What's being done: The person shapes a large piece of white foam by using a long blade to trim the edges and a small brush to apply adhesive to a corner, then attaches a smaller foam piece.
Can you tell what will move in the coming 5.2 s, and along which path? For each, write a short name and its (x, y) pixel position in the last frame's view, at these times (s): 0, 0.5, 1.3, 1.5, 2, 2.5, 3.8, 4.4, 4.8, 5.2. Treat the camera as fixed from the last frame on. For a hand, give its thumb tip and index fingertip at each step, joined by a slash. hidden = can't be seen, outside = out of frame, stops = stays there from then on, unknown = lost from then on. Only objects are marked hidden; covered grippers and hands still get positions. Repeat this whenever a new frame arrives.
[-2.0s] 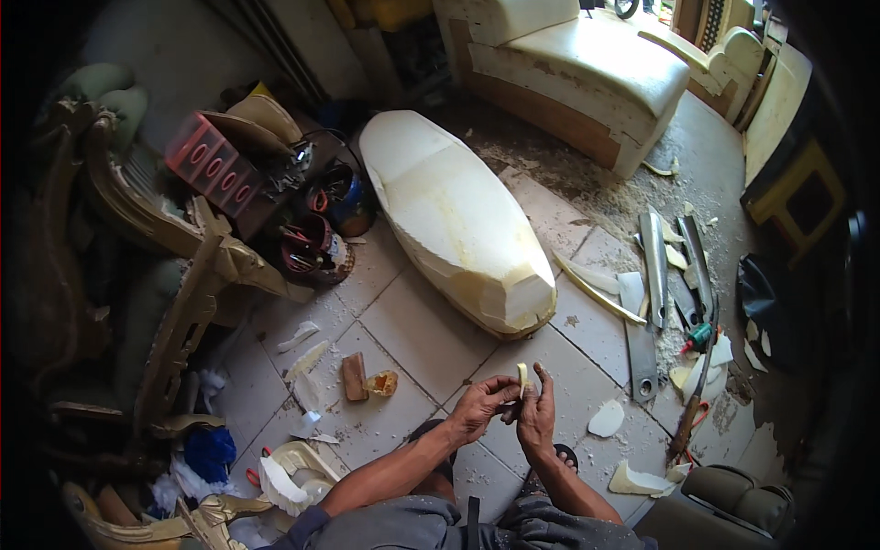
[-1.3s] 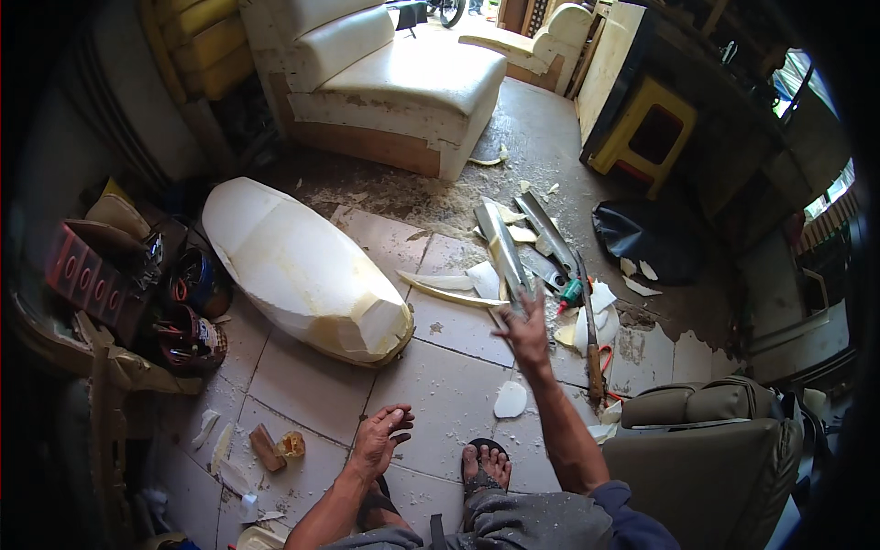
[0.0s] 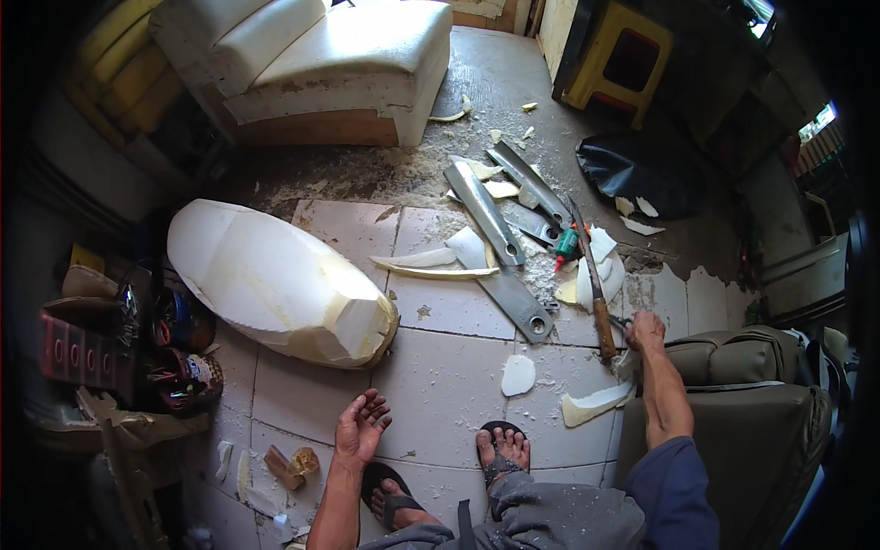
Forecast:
large white foam seat: (282, 283) (282, 283) (282, 283) (282, 283) (293, 262) (308, 264) (305, 304) (296, 295) (282, 296) (282, 296)
red-handled scissors: (623, 324) (443, 376) (413, 365) (418, 384) (403, 370) (410, 337) (501, 371) stops
long foam offcut with a wide end: (595, 404) (595, 404) (595, 404) (595, 404) (595, 404) (595, 404) (595, 404) (556, 397) (454, 390) (494, 387)
left hand: (362, 399)/(373, 395) (391, 464)/(400, 463) (369, 455)/(378, 452) (334, 399)/(351, 394) (345, 319)/(364, 315) (376, 312)/(395, 321) (346, 378)/(369, 369) (337, 374)/(354, 362) (328, 414)/(323, 408) (376, 544)/outside
right hand: (632, 333)/(637, 324) (443, 372)/(442, 376) (399, 352)/(402, 369) (407, 371)/(410, 389) (390, 359)/(399, 366) (399, 320)/(409, 341) (547, 388)/(551, 384) (551, 367)/(551, 364) (441, 360)/(443, 355) (463, 312)/(457, 292)

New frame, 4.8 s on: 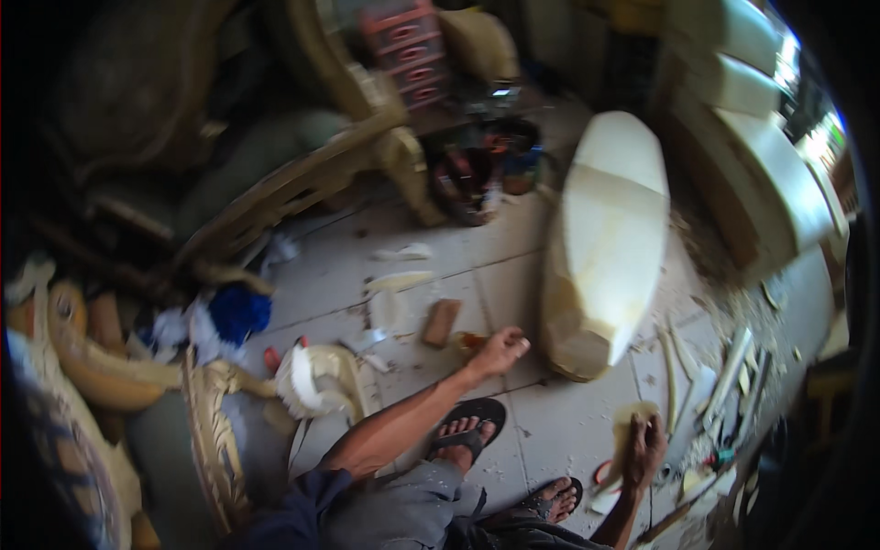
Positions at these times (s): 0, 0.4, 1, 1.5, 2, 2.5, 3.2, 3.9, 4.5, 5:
long foam offcut with a wide end: (626, 447) (617, 478) stops
curved ridged foam piece: (301, 381) (301, 381) (301, 381) (301, 381) (301, 381) (314, 383) (499, 407) (579, 392) (580, 403) (575, 423)
cream plastic stool: (330, 406) (320, 439) (340, 443) (372, 435) stops
small thin foam slice: hidden hidden hidden hidden (316, 443) (275, 430) stops
left hand: (531, 344)/(522, 334) (395, 433)/(372, 416) (333, 437)/(320, 432) (306, 420)/(293, 415) (324, 448)/(309, 437) (339, 428)/(334, 418) (455, 413)/(454, 385) (540, 377)/(531, 349) (511, 389)/(530, 365) (534, 414)/(545, 401)
right hand: (639, 422)/(640, 420) (658, 411)/(669, 396) (652, 340)/(652, 328) (669, 340)/(671, 331) (622, 366)/(622, 357) (596, 371)/(592, 361) (518, 440)/(550, 393) (572, 409)/(606, 388) (568, 431)/(592, 405) (588, 440)/(603, 415)

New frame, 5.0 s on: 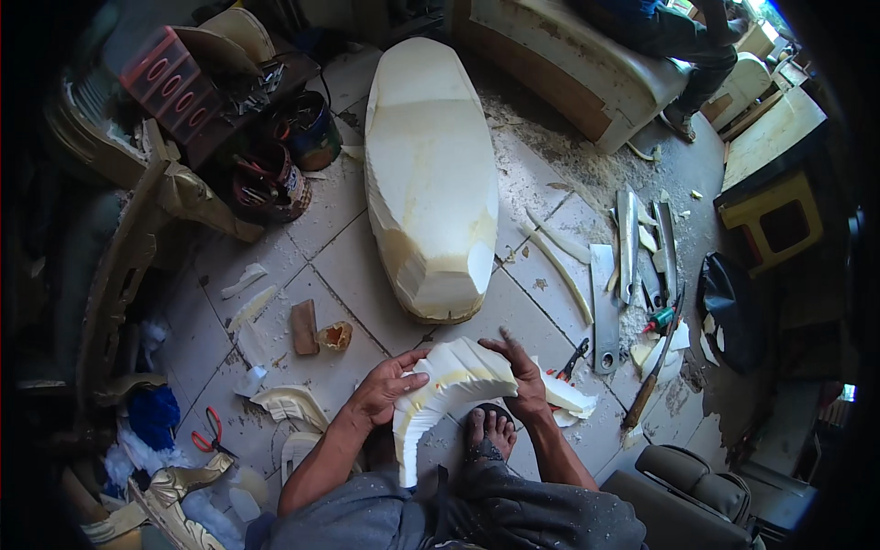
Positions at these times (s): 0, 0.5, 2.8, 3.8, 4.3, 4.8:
curved ridged foam piece: (443, 385) (457, 372) (459, 181) (474, 161) stops
long knife with wooden handle: (657, 364) (657, 364) (528, 223) (522, 219) (522, 216) (493, 173)
left hand: (425, 377)/(434, 356) (425, 371)/(435, 349) (453, 159)/(435, 130) (461, 165)/(455, 144) (464, 166)/(459, 144) (456, 168)/(453, 142)
right hand: (495, 376)/(499, 344) (531, 361)/(509, 348) (531, 328)/(556, 293) (518, 318)/(538, 283) (515, 304)/(536, 269) (498, 258)/(512, 233)

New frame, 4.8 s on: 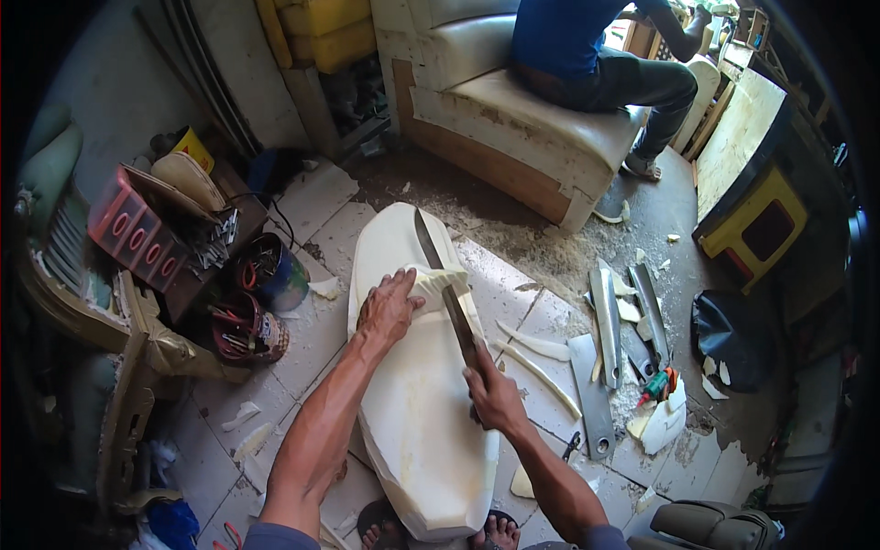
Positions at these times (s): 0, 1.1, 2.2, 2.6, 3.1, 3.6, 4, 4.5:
curved ridged foam piece: (435, 287) (429, 281) (407, 282) (393, 288) (386, 285) (378, 294) (404, 287) (417, 292)
long knife with wooden handle: (452, 302) (432, 318) (411, 333) (394, 330) (390, 332) (373, 336) (383, 368) (354, 317)
left hand: (418, 298)/(411, 269) (395, 303)/(389, 278) (374, 316)/(365, 291) (362, 333)/(353, 316) (367, 331)/(356, 312) (362, 340)/(347, 320) (412, 309)/(391, 261) (425, 309)/(407, 271)
right hand: (470, 386)/(483, 354) (453, 394)/(462, 362) (436, 396)/(440, 362) (420, 393)/(424, 359) (419, 397)/(421, 361) (401, 392)/(405, 358) (395, 402)/(400, 371) (412, 410)/(411, 379)

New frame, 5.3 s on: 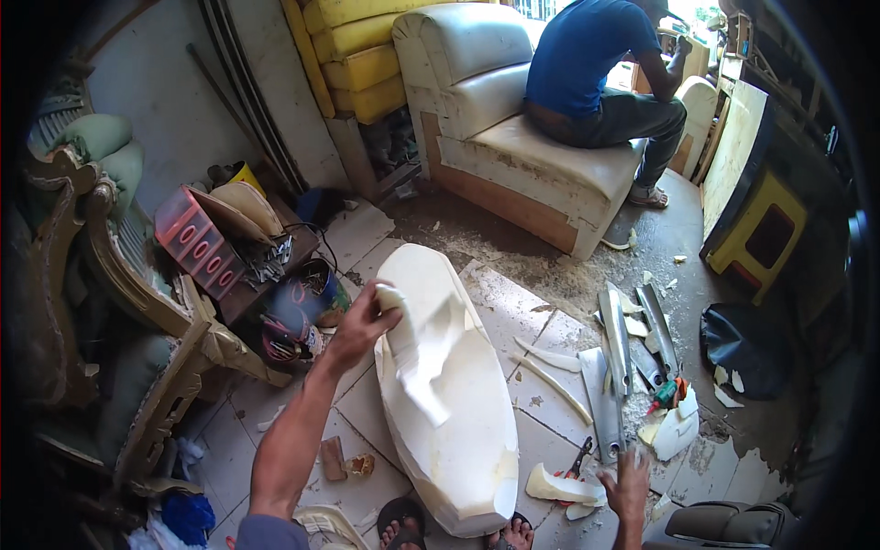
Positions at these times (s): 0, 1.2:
large white foam seat: (447, 392) (454, 373)
curved ridged foam piece: (424, 344) (530, 425)
left hand: (401, 314)/(396, 293) (397, 444)/(414, 448)
right hand: (598, 473)/(627, 442) (529, 457)/(526, 433)

